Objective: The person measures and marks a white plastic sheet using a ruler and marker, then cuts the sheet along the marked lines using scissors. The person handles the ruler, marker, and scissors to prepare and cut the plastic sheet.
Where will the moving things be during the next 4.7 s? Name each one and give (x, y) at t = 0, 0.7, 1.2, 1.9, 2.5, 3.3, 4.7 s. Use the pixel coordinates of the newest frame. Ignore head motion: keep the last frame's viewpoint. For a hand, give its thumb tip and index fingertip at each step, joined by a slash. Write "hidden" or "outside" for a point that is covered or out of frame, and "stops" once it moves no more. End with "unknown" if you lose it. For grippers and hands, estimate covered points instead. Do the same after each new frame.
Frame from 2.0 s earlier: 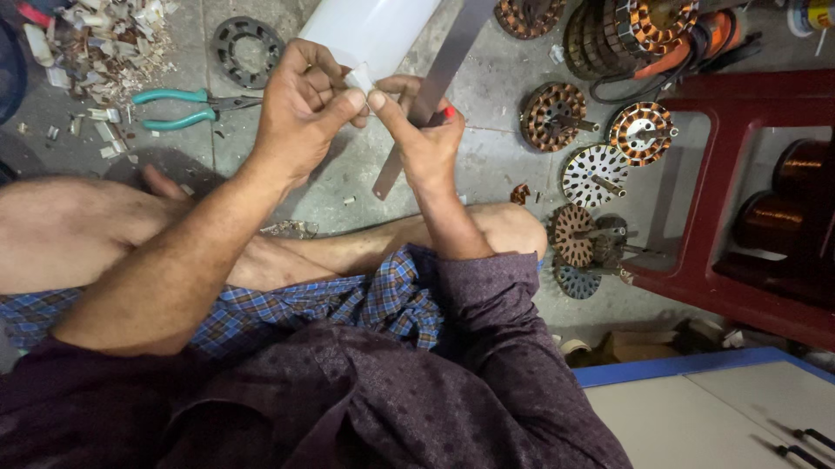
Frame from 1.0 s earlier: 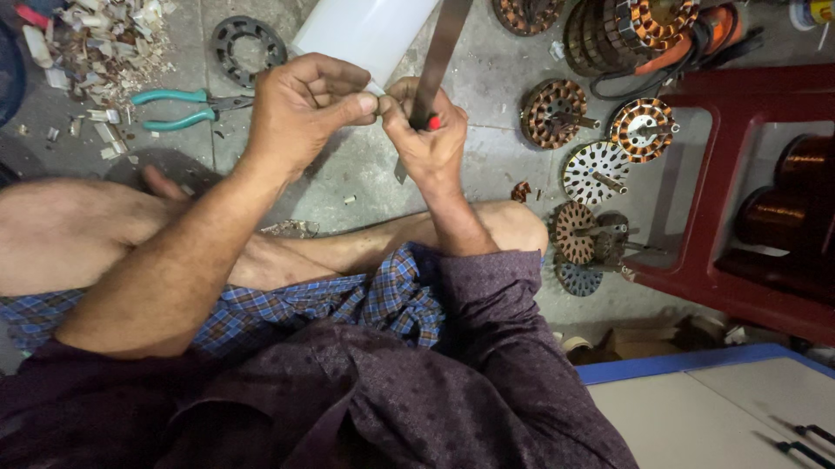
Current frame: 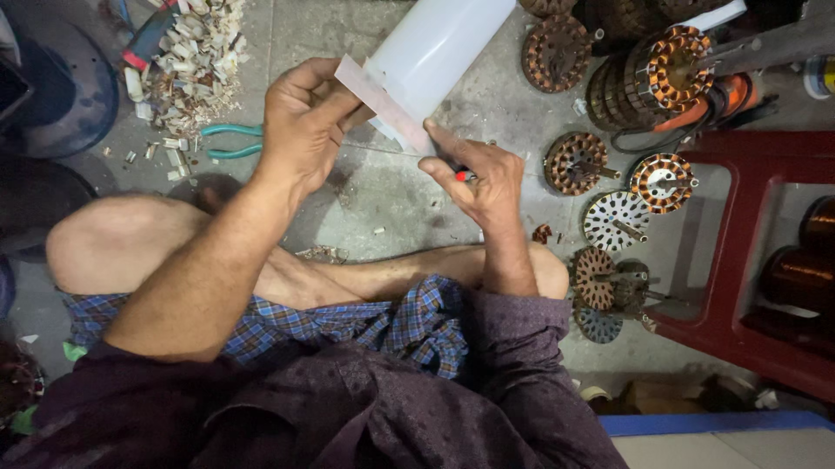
steel ruler: (417, 137) (423, 136) (425, 137) (426, 137) (426, 155) (429, 174) (428, 177)
marker pen with red end: (470, 176) (473, 175) (472, 175) (474, 175) (450, 164) (467, 146) (467, 145)
small white plastic piece: (365, 72) (360, 69) (365, 73) (365, 73) (385, 105) (402, 122) (401, 126)
left hand: (356, 88)/(355, 68) (339, 82)/(347, 64) (347, 84)/(352, 69) (349, 84)/(351, 72) (371, 109)/(370, 106) (388, 125)/(385, 125) (386, 127)/(385, 127)
right hand: (416, 165)/(432, 121) (428, 161)/(445, 123) (426, 161)/(444, 123) (430, 160)/(446, 123) (412, 174)/(422, 132) (413, 163)/(411, 138) (414, 165)/(412, 142)

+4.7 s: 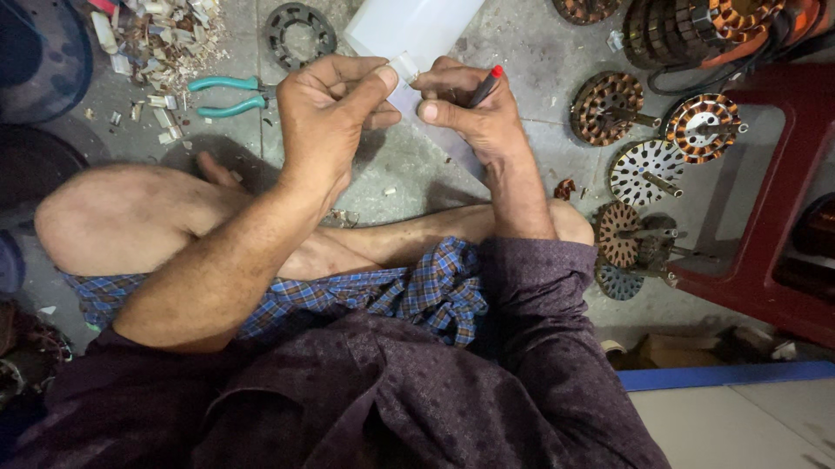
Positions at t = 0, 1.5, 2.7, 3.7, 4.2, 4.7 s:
steel ruler: (438, 130) (438, 129) (429, 126) (415, 118) (414, 126) (415, 130)
marker pen with red end: (484, 89) (480, 87) (448, 92) (444, 96) (468, 138) (480, 146)
small white plastic piece: (404, 68) (396, 69) (385, 79) hidden hidden (319, 60)
left hand: (386, 71)/(385, 71) (383, 69)/(381, 67) (381, 49)/(388, 62) (329, 27)/(373, 72) (349, 38)/(364, 98) (385, 306)/(409, 310)
right hand: (422, 115)/(419, 87) (420, 110)/(417, 85) (406, 95)/(410, 91) (402, 99)/(405, 96) (416, 140)/(419, 126) (461, 266)/(472, 254)

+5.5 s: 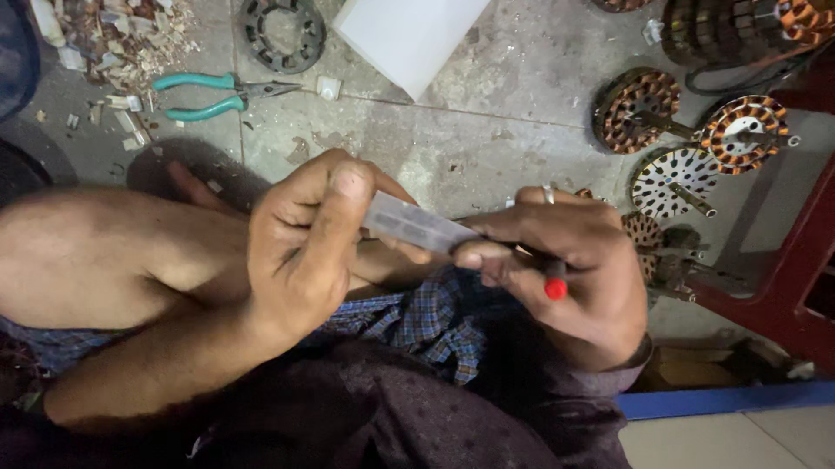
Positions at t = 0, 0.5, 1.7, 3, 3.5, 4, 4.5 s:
steel ruler: (437, 234) hidden (433, 249) (475, 384) (560, 394) (556, 333) (560, 394)
marker pen with red end: (541, 267) hidden (518, 266) (525, 397) (625, 413) (605, 392) (624, 427)
left hand: (344, 181)/(396, 224) (350, 360)/(393, 360) (319, 160)/(343, 196) (226, 444)/(204, 439) outside outside (399, 464)/(402, 423)
right hand: (492, 265)/(476, 236) (565, 411)/(544, 384) (457, 277)/(447, 241) (466, 363)/(467, 338) (575, 370)/(581, 338) (553, 350)/(574, 320) (578, 390)/(584, 351)

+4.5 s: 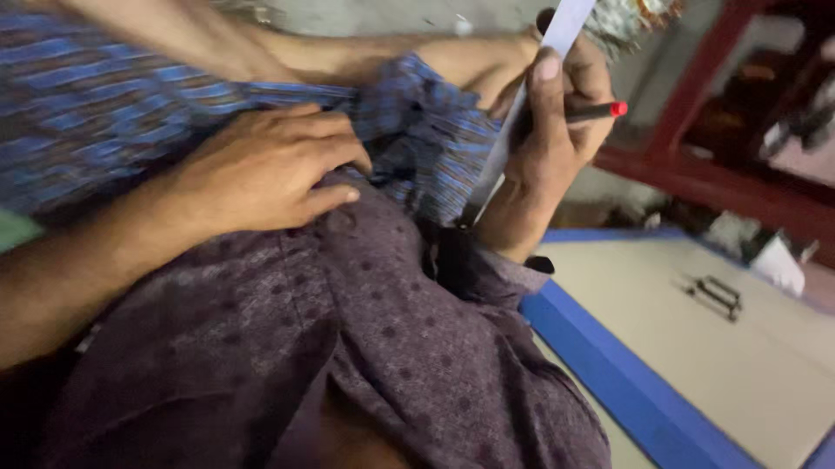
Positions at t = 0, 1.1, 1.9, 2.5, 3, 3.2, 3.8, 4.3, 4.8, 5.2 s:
steel ruler: (528, 98) (468, 113) (410, 105) (377, 123) (374, 114) (362, 104) (364, 114) stops
marker pen with red end: (587, 113) (505, 170) (446, 171) (406, 166) (403, 164) (396, 163) (399, 177) (401, 177) (407, 174) (401, 183)
left hand: (354, 201)/(355, 164) (386, 181)/(397, 169) (375, 69)/(365, 50) (372, 82)/(363, 67) (367, 92)/(366, 42) (366, 53)/(363, 29) (357, 93)/(376, 69) (356, 100)/(373, 80) (360, 111)/(379, 82) (350, 68)/(374, 91)
right hand: (552, 76)/(559, 45) (464, 136)/(459, 121) (414, 142)/(407, 121) (379, 150)/(384, 136) (380, 155)/(383, 136) (381, 169)/(377, 140) (383, 166)/(383, 148) (384, 163)/(382, 150) (380, 156)/(383, 160) (384, 171)/(378, 154)

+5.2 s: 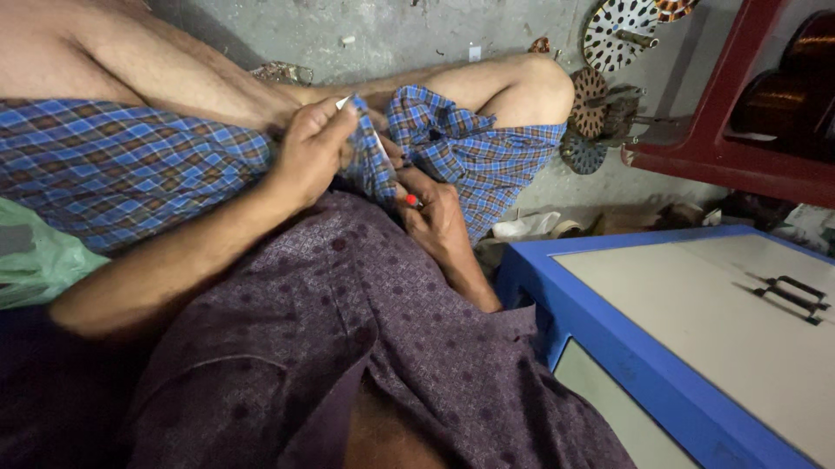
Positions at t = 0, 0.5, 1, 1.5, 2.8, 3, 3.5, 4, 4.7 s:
steel ruler: (376, 141) (367, 136) (361, 124) (363, 128) outside outside outside outside outside
marker pen with red end: (416, 202) (418, 203) (417, 196) (425, 199) outside outside outside outside outside
left hand: (357, 104)/(381, 121) (364, 102)/(384, 119) (363, 91)/(394, 119) (357, 122)/(378, 130) outside outside outside outside outside
right hand: (399, 192)/(392, 177) (392, 189)/(394, 187) (397, 189)/(393, 177) (409, 186)/(400, 179) outside outside outside outside outside

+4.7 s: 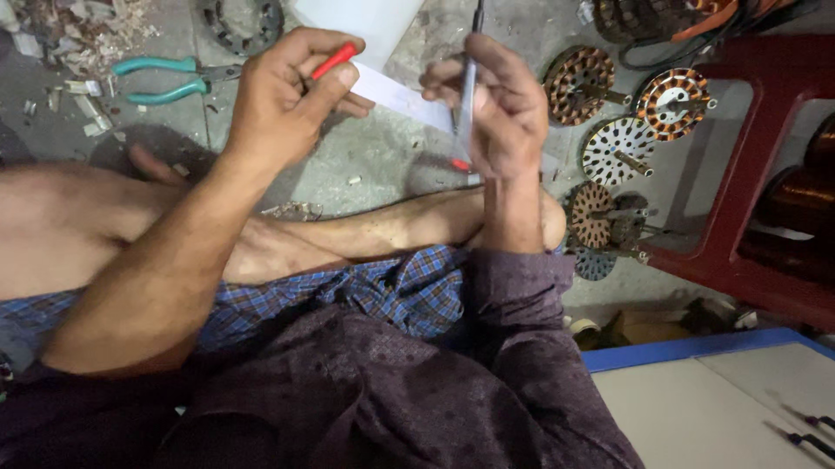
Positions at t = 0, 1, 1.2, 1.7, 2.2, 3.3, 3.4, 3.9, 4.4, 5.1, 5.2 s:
steel ruler: (417, 106) (439, 153) (458, 198) (457, 193) (454, 190) (453, 191) (454, 192) (454, 191) (454, 190) (474, 122) (466, 102)
marker pen with red end: (470, 85) (500, 133) (475, 173) (463, 165) (457, 164) (455, 165) (456, 164) (455, 165) (459, 164) (485, 141) (476, 121)
red marker cap: (334, 60) (348, 104) (355, 125) (353, 120) (349, 119) (351, 121) (351, 122) (351, 121) (351, 120) (186, 23) hidden
left hand: (352, 71)/(358, 47) (364, 116)/(366, 88) (371, 137)/(373, 107) (369, 133)/(369, 104) (368, 133)/(367, 103) (368, 133)/(367, 103) (368, 133)/(369, 106) (368, 134)/(367, 104) (367, 133)/(369, 103) (210, 10)/(221, 23) outside
right hand: (473, 93)/(473, 47) (456, 135)/(464, 119) (434, 167)/(443, 153) (425, 159)/(430, 148) (419, 158)/(427, 146) (416, 158)/(423, 145) (418, 157)/(424, 144) (416, 158)/(423, 144) (422, 156)/(427, 143) (448, 124)/(478, 102) (437, 106)/(469, 84)

